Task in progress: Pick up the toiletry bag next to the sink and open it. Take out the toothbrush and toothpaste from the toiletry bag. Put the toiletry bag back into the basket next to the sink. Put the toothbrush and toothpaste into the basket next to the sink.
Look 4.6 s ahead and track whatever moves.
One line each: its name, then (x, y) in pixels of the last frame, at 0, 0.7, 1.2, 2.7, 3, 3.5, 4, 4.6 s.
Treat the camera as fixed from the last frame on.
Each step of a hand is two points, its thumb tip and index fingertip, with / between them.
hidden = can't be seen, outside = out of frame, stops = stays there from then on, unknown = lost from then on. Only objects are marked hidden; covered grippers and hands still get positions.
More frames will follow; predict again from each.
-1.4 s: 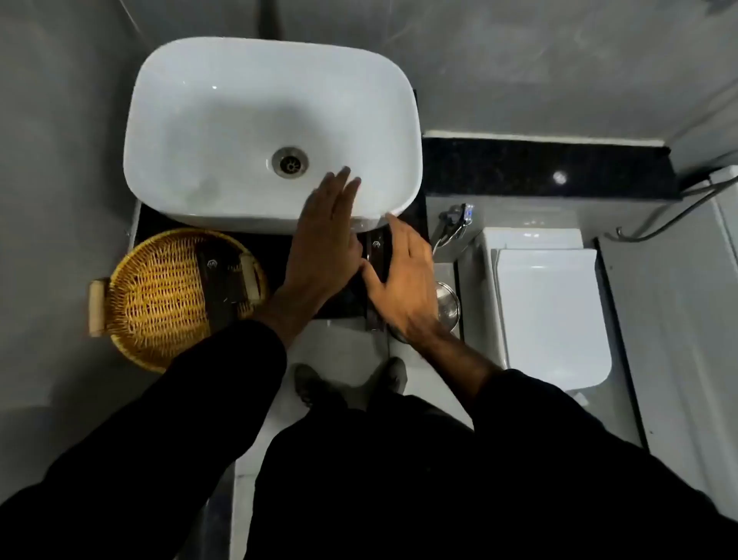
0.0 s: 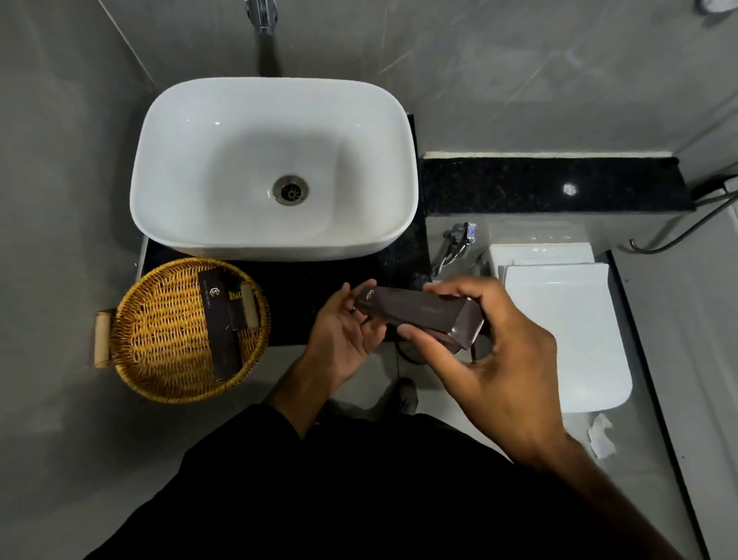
dark brown toiletry pack: (421, 314) (580, 242) (472, 322) (222, 295) stops
white toothbrush: hidden hidden hidden (307, 347) (225, 353) (182, 310) (184, 319) (171, 319)
small toothpaste tube: hidden (359, 315) (420, 291) (227, 333) (155, 364) (179, 338) (169, 322) hidden
left hand: (348, 289)/(373, 289) (373, 300)/(362, 313) (437, 269)/(428, 284) (184, 299)/(216, 295) (154, 345)/(171, 338) (175, 326)/(174, 324) (163, 321)/(167, 322) (156, 319)/(159, 319)
right hand: (405, 331)/(437, 287) (665, 259)/(719, 253) (438, 352)/(447, 344) (315, 355)/(298, 366) (224, 352)/(199, 366) (182, 328)/(188, 325) (192, 329)/(200, 324) (189, 313)/(190, 320)

